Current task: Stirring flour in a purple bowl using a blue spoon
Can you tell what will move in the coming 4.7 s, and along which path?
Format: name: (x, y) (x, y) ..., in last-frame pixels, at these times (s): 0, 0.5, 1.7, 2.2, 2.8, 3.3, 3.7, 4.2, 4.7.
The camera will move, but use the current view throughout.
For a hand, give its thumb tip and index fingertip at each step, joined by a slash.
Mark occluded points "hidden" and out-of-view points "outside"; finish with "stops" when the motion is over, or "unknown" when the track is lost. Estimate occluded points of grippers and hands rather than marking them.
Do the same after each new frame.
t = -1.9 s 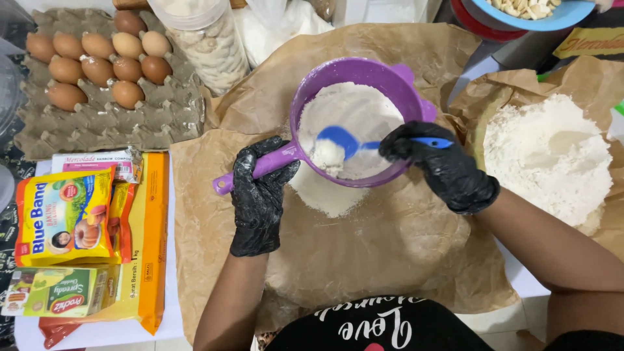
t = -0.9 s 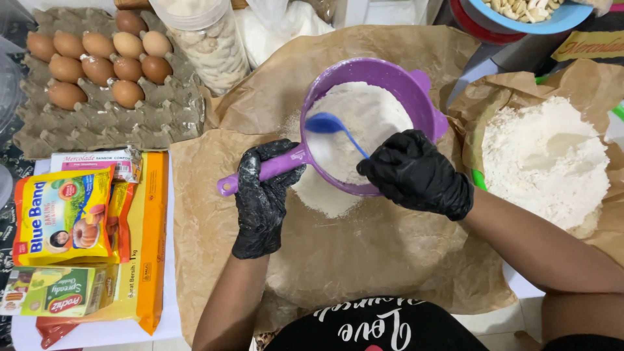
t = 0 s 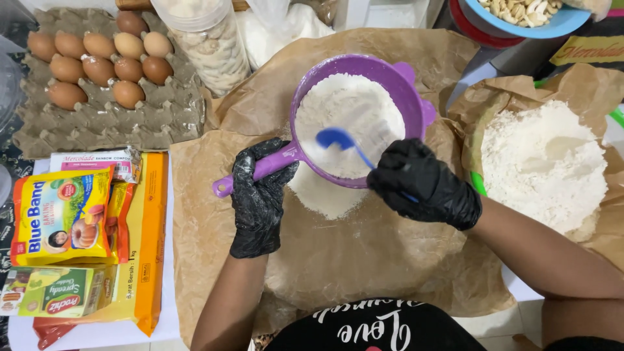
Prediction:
purple sieve with handle: (353, 121) (351, 121) (339, 135) (341, 133) (343, 135) (332, 124) (335, 124) (341, 106) (364, 133)
blue plastic spoon: (362, 155) (366, 141) (369, 132) (364, 129) (382, 126) (380, 127) (385, 121) (382, 125) (359, 123)
left hand: (247, 152)/(267, 146) (246, 152)/(267, 145) (232, 148)/(243, 146) (238, 146)/(247, 143) (257, 153)/(266, 168) (230, 146)/(247, 161) (240, 147)/(254, 165) (252, 155)/(262, 161) (268, 160)/(274, 162)
right hand: (377, 195)/(373, 177) (376, 192)/(372, 182) (371, 166)/(368, 143) (366, 163)/(362, 150) (375, 153)/(378, 150) (376, 162)/(382, 159) (379, 167)/(388, 162) (381, 180)/(383, 171) (360, 183)/(367, 176)

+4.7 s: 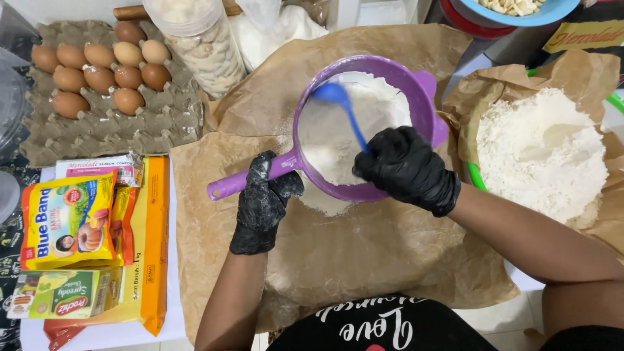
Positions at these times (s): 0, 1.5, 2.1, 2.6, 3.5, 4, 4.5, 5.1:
purple sieve with handle: (359, 129) (347, 119) (334, 117) (337, 119) (338, 127) (333, 125) (331, 120) (327, 119)
blue plastic spoon: (352, 119) (347, 139) (364, 110) (370, 126) (345, 153) (344, 156) (342, 153) (377, 115)
left hand: (265, 159)/(272, 161) (280, 165)/(275, 160) (250, 154)/(259, 169) (265, 155)/(263, 155) (264, 157)/(261, 155) (254, 155)/(258, 160) (251, 154)/(253, 159) (251, 155)/(252, 157)
right hand: (356, 178)/(362, 170) (387, 138)/(376, 129) (386, 159)/(374, 150) (389, 158)/(375, 136) (377, 173)/(372, 153) (372, 173)/(369, 161) (379, 165)/(372, 143) (376, 178)/(382, 170)

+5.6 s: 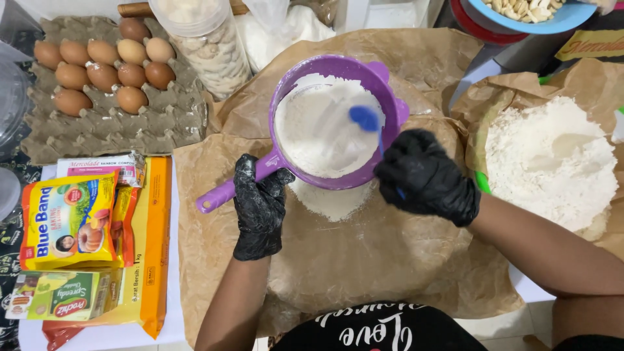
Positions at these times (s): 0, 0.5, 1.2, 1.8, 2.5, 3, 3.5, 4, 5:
purple sieve with handle: (331, 122) (335, 122) (348, 124) (345, 127) (355, 134) (358, 140) (357, 139) (335, 125) (358, 135)
blue plastic spoon: (379, 139) (373, 154) (385, 116) (345, 164) (375, 119) (352, 139) (371, 124) (377, 142) (399, 107)
left hand: (255, 157)/(252, 160) (256, 155)/(259, 161) (256, 158)/(260, 163) (256, 159)/(261, 168) (269, 161)/(267, 160) (266, 160)/(270, 163) (267, 160)/(270, 163) (253, 159)/(256, 163) (270, 169)/(274, 167)
right hand: (380, 192)/(385, 177) (387, 228)/(366, 196) (406, 168)/(389, 142) (372, 199)/(360, 202) (372, 166)/(368, 162) (368, 168)/(364, 159) (383, 169)/(380, 156) (385, 175)/(384, 156) (433, 97)/(433, 98)

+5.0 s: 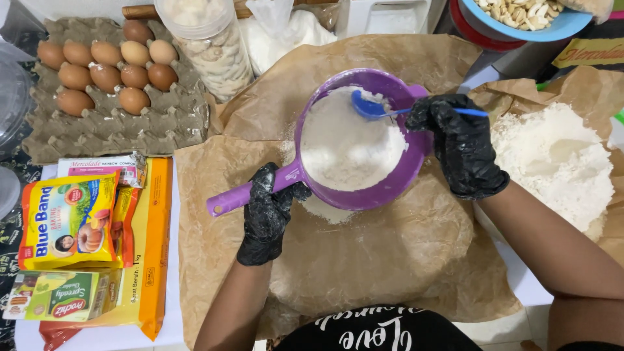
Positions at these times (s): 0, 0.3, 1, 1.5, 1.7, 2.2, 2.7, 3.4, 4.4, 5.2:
purple sieve with handle: (358, 139) (366, 151) (357, 146) (353, 140) (355, 143) (345, 133) (331, 122) (346, 135) (340, 134) (335, 130)
blue plastic spoon: (399, 112) (365, 146) (366, 131) (362, 182) (376, 127) (351, 176) (368, 150) (372, 134) (373, 142) (357, 163)
left hand: (271, 171)/(274, 170) (275, 173)/(280, 171) (265, 167)/(270, 165) (259, 165)/(263, 162) (265, 165)/(266, 163) (257, 166)/(261, 164) (250, 168)/(254, 167) (259, 162)/(261, 167) (251, 164)/(256, 166) (262, 164)/(258, 164)
right hand: (433, 103)/(432, 104) (389, 165)/(380, 144) (378, 178)/(373, 167) (390, 200)/(373, 193) (391, 177)/(375, 159) (369, 197)/(364, 190) (373, 183)/(377, 172) (387, 144)/(381, 132) (385, 146)/(383, 139) (378, 191)/(371, 178)

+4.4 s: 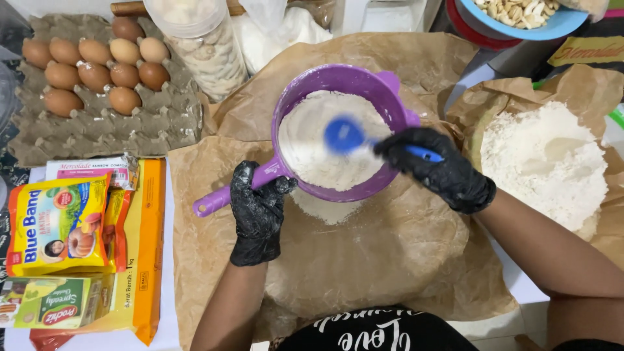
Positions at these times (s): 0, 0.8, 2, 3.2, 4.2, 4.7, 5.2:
purple sieve with handle: (337, 134) (332, 130) (339, 140) (322, 122) (340, 133) (337, 135) (328, 127)
blue plastic spoon: (371, 142) (354, 164) (336, 170) (350, 170) (349, 152) (346, 167) (377, 123)
right hand: (384, 147)/(381, 139) (376, 193)/(369, 179) (358, 183)/(344, 174) (366, 178)/(355, 172) (380, 158)/(375, 140) (371, 172)/(367, 154) (378, 172)/(370, 154)

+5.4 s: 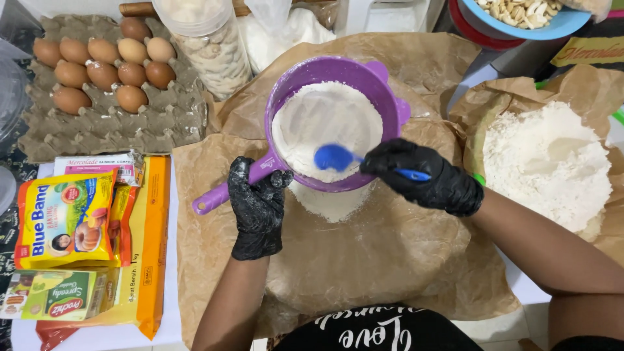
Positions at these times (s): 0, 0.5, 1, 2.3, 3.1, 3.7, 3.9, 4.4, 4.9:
blue plastic spoon: (361, 161) (382, 121) (363, 161) (383, 134) (357, 174) (376, 118) (372, 115) (381, 121) (362, 152)
left hand: (239, 161)/(248, 171) (238, 160)/(248, 172) (239, 162)/(247, 173) (254, 164)/(257, 160) (247, 166)/(254, 168) (245, 159)/(252, 163) (247, 160)/(254, 165) (246, 165)/(254, 167) (242, 165)/(250, 168)
right hand: (384, 164)/(374, 147) (390, 175)/(384, 164) (391, 161)/(385, 154) (391, 156)/(388, 143) (377, 199)/(369, 191) (394, 146)/(390, 135) (388, 160)/(387, 148) (385, 164)/(379, 154) (382, 191)/(373, 175)

